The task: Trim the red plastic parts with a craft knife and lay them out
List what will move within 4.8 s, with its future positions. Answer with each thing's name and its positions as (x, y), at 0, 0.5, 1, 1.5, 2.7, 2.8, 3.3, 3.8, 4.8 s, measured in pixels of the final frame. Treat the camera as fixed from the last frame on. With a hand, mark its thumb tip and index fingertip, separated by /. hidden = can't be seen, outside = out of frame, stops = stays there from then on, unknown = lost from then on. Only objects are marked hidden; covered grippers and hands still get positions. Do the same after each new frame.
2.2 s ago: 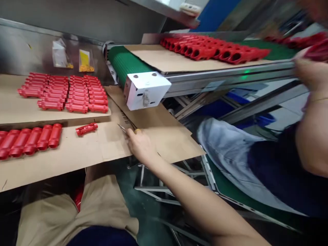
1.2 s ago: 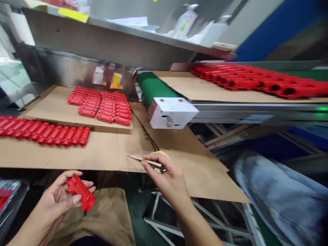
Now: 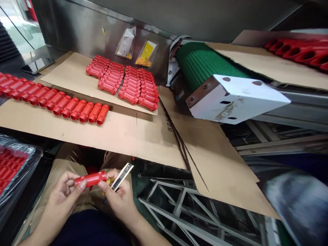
craft knife with cream handle: (120, 179) (121, 185) (125, 177) (110, 183) (114, 214) (115, 215) (131, 214) (125, 180) (125, 217)
red plastic tubular part: (91, 180) (88, 184) (90, 179) (82, 179) (85, 180) (85, 181) (86, 184) (81, 190) (75, 185)
left hand: (87, 179)/(80, 183) (88, 169)/(82, 182) (87, 179)/(92, 170) (79, 175)/(76, 157) (85, 182)/(81, 176) (85, 182)/(82, 177) (84, 181)/(80, 170) (85, 195)/(87, 177) (84, 185)/(78, 176)
right hand: (99, 181)/(103, 185) (102, 183)/(101, 188) (102, 176)/(106, 184) (89, 189)/(94, 199) (95, 193)/(89, 185) (95, 194)/(89, 185) (105, 192)/(99, 187) (97, 181)/(99, 187) (100, 195)/(95, 190)

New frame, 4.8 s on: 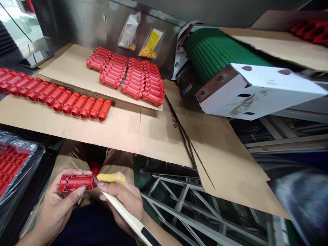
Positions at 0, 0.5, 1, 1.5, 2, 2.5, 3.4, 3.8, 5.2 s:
craft knife with cream handle: (128, 217) (126, 237) (123, 219) (118, 219) (131, 212) (131, 220) (127, 220) (142, 201) (162, 184)
red plastic tubular part: (77, 182) (82, 178) (79, 188) (79, 185) (80, 184) (80, 178) (86, 180) (92, 186) (113, 112)
red plastic tubular part: (94, 64) (94, 64) (94, 64) (94, 64) (94, 64) (94, 64) (94, 64) (94, 64) (73, 78)
left hand: (86, 183)/(80, 174) (87, 179)/(83, 180) (86, 188)/(80, 181) (90, 185)/(81, 179) (90, 183)/(81, 177) (87, 179)/(80, 168) (83, 174)/(88, 160) (86, 181)/(88, 165) (74, 85)/(72, 86)
right hand: (102, 194)/(98, 189) (98, 225)/(91, 225) (102, 194)/(97, 186) (103, 192)/(95, 185) (105, 192)/(101, 185) (103, 199)/(97, 193) (106, 196)/(99, 192) (114, 179)/(111, 174) (138, 168)/(131, 174)

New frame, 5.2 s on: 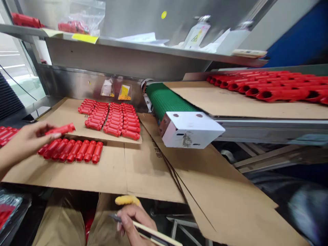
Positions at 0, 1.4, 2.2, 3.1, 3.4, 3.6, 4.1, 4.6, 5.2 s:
craft knife with cream handle: (148, 231) outside outside outside outside outside outside (132, 230) outside
red plastic tubular part: (61, 130) (64, 228) (65, 228) (68, 229) (68, 230) (68, 230) (69, 234) (70, 237) (68, 231)
left hand: (63, 133)/(62, 133) (66, 218)/(69, 204) (67, 219)/(70, 206) (71, 231)/(67, 224) (73, 239)/(69, 235) (74, 237)/(70, 233) (72, 240)/(69, 233) (70, 237)/(68, 226) (69, 232)/(63, 225)
right hand: (121, 212)/(117, 221) outside outside outside/(79, 242) outside/(75, 240) outside/(76, 243) outside/(78, 244) (113, 222)/(110, 217) outside

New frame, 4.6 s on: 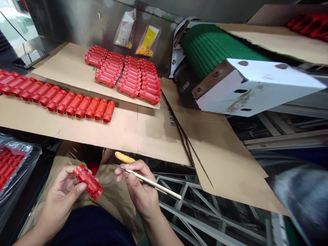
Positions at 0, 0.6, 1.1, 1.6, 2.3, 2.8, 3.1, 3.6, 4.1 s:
craft knife with cream handle: (149, 182) (130, 221) (130, 220) (149, 192) (133, 219) (132, 215) (131, 212) (137, 215) (135, 187)
red plastic tubular part: (88, 182) (85, 177) (85, 177) (87, 185) (81, 180) (81, 182) (80, 182) (82, 180) (88, 182)
left hand: (86, 180)/(82, 172) (83, 176)/(77, 171) (83, 177)/(77, 173) (85, 172)/(88, 162) (89, 180)/(84, 173) (90, 183)/(86, 177) (89, 182)/(86, 177) (89, 180)/(84, 171) (91, 180)/(85, 160)
right hand: (129, 174)/(124, 170) (108, 200)/(101, 192) (108, 195)/(105, 191) (121, 181)/(117, 181) (104, 199)/(100, 190) (102, 198)/(97, 193) (104, 198)/(101, 192) (106, 201)/(102, 194) (108, 185)/(107, 181)

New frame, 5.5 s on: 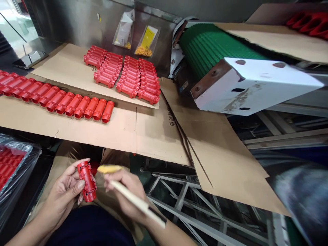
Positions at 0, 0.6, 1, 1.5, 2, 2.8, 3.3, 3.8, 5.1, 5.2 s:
craft knife with cream handle: (134, 200) (129, 218) (130, 218) (125, 224) (135, 219) (124, 213) (121, 214) (135, 215) (133, 196) (139, 202)
red plastic tubular part: (87, 181) (82, 178) (82, 179) (85, 179) (82, 176) (89, 183) (89, 184) (92, 187) (87, 188) (89, 188)
left hand: (86, 177)/(87, 160) (84, 179)/(77, 159) (83, 181)/(76, 160) (85, 176)/(86, 160) (83, 174)/(79, 156) (87, 179)/(85, 166) (88, 182)/(86, 168) (89, 184)/(87, 169) (85, 182)/(83, 167) (86, 183)/(85, 167)
right hand: (109, 180)/(104, 180) (102, 199)/(95, 192) (102, 200)/(97, 193) (106, 193)/(98, 192) (106, 201)/(101, 195) (99, 194)/(95, 185) (97, 193)/(93, 183) (105, 192)/(101, 186) (105, 186)/(101, 187) (106, 188)/(102, 185)

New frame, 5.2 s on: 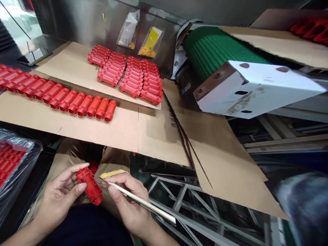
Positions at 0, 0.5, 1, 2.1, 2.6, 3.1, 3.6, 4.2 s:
craft knife with cream handle: (139, 200) (132, 209) (133, 182) hidden (160, 181) (163, 182) (136, 186) (134, 199)
red plastic tubular part: (90, 186) (91, 187) (92, 190) (118, 114) stops
red plastic tubular part: (96, 59) (96, 59) (96, 59) (96, 59) (96, 62) (82, 112) (97, 175) (95, 178)
left hand: (88, 180)/(86, 165) (89, 181)/(87, 166) (87, 179)/(88, 165) (101, 71)/(99, 66) (97, 67)/(94, 59) (78, 110)/(76, 104) (88, 172)/(86, 177) (88, 167)/(87, 168)
right hand: (107, 186)/(103, 183) (101, 190)/(99, 182) (115, 180)/(110, 176) unknown

